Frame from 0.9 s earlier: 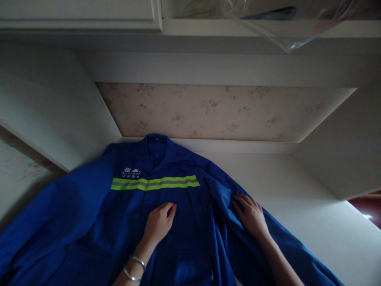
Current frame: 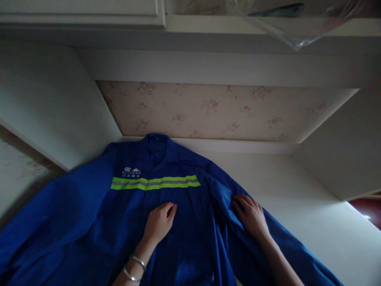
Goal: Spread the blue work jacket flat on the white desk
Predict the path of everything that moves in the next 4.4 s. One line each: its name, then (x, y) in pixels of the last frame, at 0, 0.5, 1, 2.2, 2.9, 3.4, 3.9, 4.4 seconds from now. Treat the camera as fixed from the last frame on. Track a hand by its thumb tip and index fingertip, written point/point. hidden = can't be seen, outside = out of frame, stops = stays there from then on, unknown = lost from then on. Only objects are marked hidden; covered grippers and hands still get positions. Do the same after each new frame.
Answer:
blue work jacket with reflective stripe: (145, 223) (145, 223) (145, 223) (145, 223) (145, 223) (145, 223) (145, 223) (154, 224)
left hand: (175, 206)/(174, 214) (175, 206)/(174, 214) (175, 206)/(174, 215) (175, 206)/(175, 213) (176, 206)/(175, 213) (176, 206)/(176, 213) (201, 235)/(198, 242) (223, 262)/(210, 272)
right hand: (235, 203)/(232, 199) (234, 202)/(232, 199) (235, 202)/(232, 199) (235, 203)/(233, 199) (235, 203)/(232, 199) (235, 203)/(233, 199) (244, 224)/(243, 212) (263, 203)/(258, 209)

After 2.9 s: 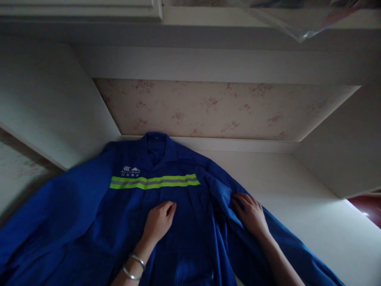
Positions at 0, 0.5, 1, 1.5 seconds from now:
blue work jacket with reflective stripe: (144, 222) (144, 222) (144, 222) (153, 223)
left hand: (175, 204)/(174, 212) (175, 205)/(175, 212) (201, 234)/(197, 241) (223, 260)/(209, 271)
right hand: (234, 201)/(232, 197) (234, 201)/(232, 197) (244, 222)/(242, 210) (263, 202)/(258, 208)

